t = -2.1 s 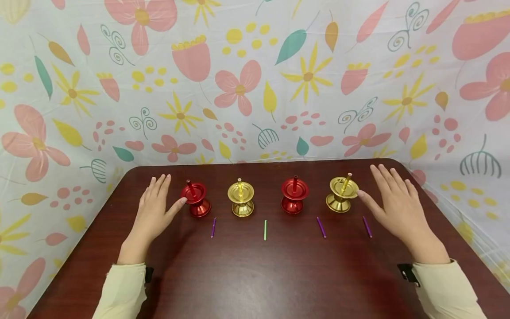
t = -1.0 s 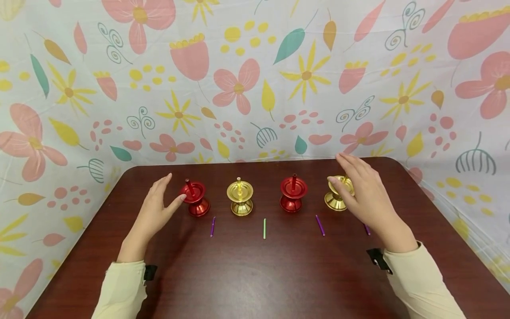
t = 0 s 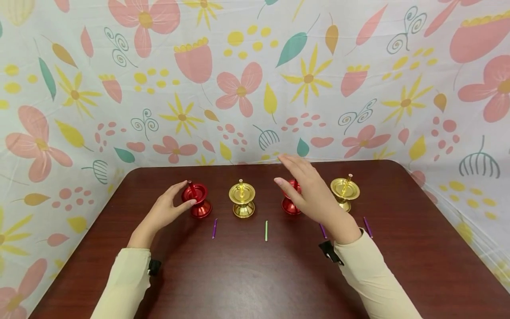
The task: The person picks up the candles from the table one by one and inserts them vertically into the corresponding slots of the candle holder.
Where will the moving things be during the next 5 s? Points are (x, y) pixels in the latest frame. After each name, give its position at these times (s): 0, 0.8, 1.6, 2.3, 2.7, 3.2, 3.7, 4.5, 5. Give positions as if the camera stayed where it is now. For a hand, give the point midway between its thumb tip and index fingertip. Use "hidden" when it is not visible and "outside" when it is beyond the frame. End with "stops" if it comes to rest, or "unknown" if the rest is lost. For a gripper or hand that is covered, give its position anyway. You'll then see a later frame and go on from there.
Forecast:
right hand: (285, 171) (242, 182) (218, 209) (218, 224) (221, 225) (222, 231) (223, 227) stops

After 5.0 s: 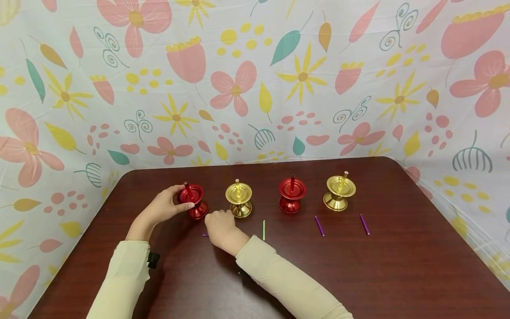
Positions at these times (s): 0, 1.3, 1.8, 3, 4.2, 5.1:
purple candle: (208, 235) (194, 195) (192, 185) (188, 179) (184, 175) (182, 177)
right hand: (220, 227) (206, 196) (204, 187) (197, 183) (191, 174) (190, 177)

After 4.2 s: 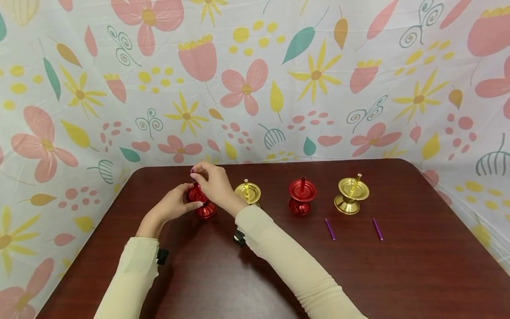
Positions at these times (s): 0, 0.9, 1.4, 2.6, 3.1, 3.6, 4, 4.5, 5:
left hand: (205, 194) (205, 195) (207, 195) (201, 188) (213, 183) (237, 188) (245, 189) (251, 191) unknown
right hand: (201, 173) (199, 177) (198, 177) (245, 180) (264, 184) (272, 194) (274, 201) (272, 207) (274, 217)

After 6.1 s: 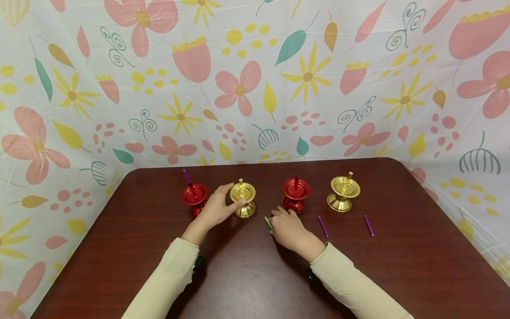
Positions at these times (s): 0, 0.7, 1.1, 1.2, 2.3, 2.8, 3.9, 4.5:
light green candle: (270, 225) (268, 231) (269, 231) (269, 232) (255, 189) (248, 180) (241, 171) (240, 173)
right hand: (279, 230) (285, 229) (285, 229) (284, 230) (269, 194) (257, 184) (249, 174) (249, 176)

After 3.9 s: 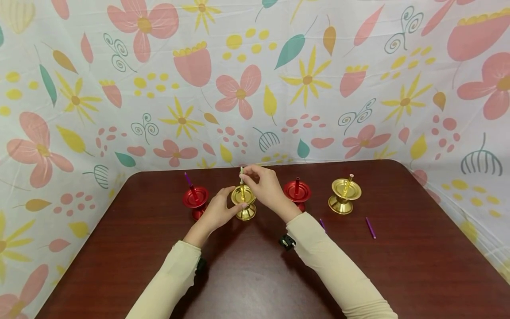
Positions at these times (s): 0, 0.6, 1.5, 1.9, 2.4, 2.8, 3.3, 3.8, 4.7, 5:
left hand: (249, 196) (248, 196) (249, 196) (248, 196) (263, 201) (288, 193) (300, 187) (304, 190) stops
right hand: (249, 176) (249, 178) (249, 178) (258, 183) (280, 179) (306, 180) (323, 191) (325, 205) (330, 222) (330, 227)

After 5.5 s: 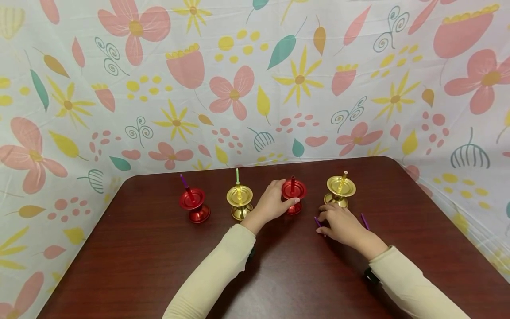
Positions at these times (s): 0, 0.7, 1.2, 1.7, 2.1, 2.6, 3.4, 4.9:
purple candle: (320, 226) (316, 227) (314, 217) (310, 190) (304, 176) (298, 164) (292, 172) (293, 173)
right hand: (326, 227) (329, 228) (327, 218) (322, 193) (314, 178) (305, 166) (301, 172) (306, 177)

